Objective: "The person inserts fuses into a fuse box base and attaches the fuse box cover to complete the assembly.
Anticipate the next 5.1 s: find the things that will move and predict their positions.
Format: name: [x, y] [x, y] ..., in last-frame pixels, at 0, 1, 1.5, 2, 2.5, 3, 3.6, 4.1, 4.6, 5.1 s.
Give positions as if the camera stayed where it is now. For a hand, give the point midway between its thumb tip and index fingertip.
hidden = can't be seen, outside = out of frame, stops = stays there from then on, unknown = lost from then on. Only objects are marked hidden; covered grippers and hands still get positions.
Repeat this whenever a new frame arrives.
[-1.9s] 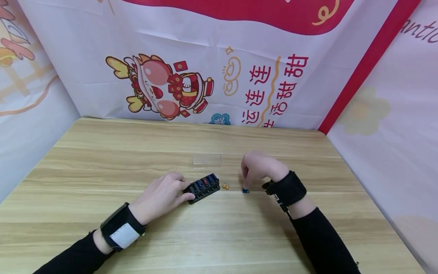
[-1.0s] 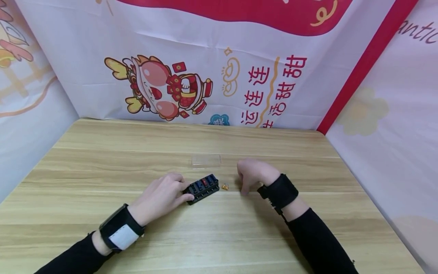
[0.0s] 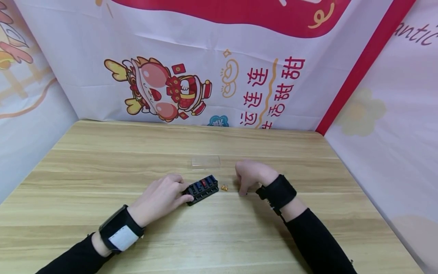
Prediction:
blue blade fuse: hidden [231, 166] [229, 162] [224, 163] [219, 167] [207, 177] [199, 182] hidden hidden hidden
right hand: [239, 191] [228, 167] [227, 163] [222, 164] [218, 169] [206, 175] [197, 182] [192, 186] stops

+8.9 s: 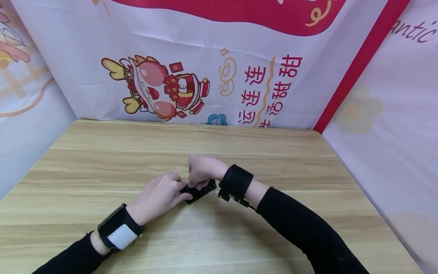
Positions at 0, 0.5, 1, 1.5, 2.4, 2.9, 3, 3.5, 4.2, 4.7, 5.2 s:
right hand: [191, 184] [190, 185] [191, 183] [188, 182] [191, 182] [191, 185] [191, 184] [190, 184] [191, 187] [190, 186] [202, 177]

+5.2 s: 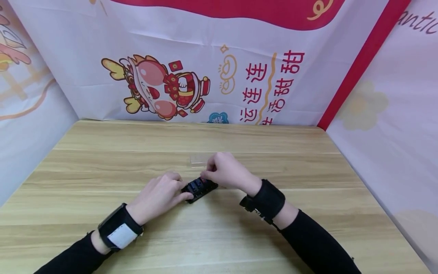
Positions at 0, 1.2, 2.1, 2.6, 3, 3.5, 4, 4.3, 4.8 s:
orange blade fuse: hidden [223, 184] [221, 186] [220, 187] [221, 184] [222, 181] [223, 177] stops
right hand: [203, 177] [224, 186] [220, 188] [220, 187] [223, 186] [224, 184] [225, 177] [223, 174] [221, 174]

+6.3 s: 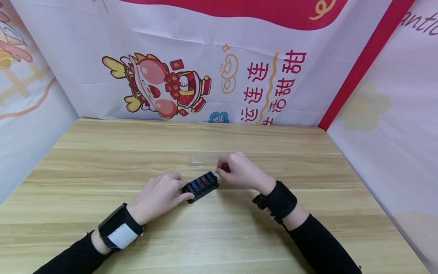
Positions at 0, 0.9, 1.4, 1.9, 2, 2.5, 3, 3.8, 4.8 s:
orange blade fuse: [216, 173] [192, 178] hidden hidden hidden hidden hidden hidden hidden
black fuse box base: [201, 186] [198, 189] [195, 193] stops
left hand: [187, 192] [184, 195] [182, 197] stops
right hand: [215, 171] [190, 178] [188, 187] [188, 189] [188, 190] [189, 190] [190, 190] [193, 187] [193, 188]

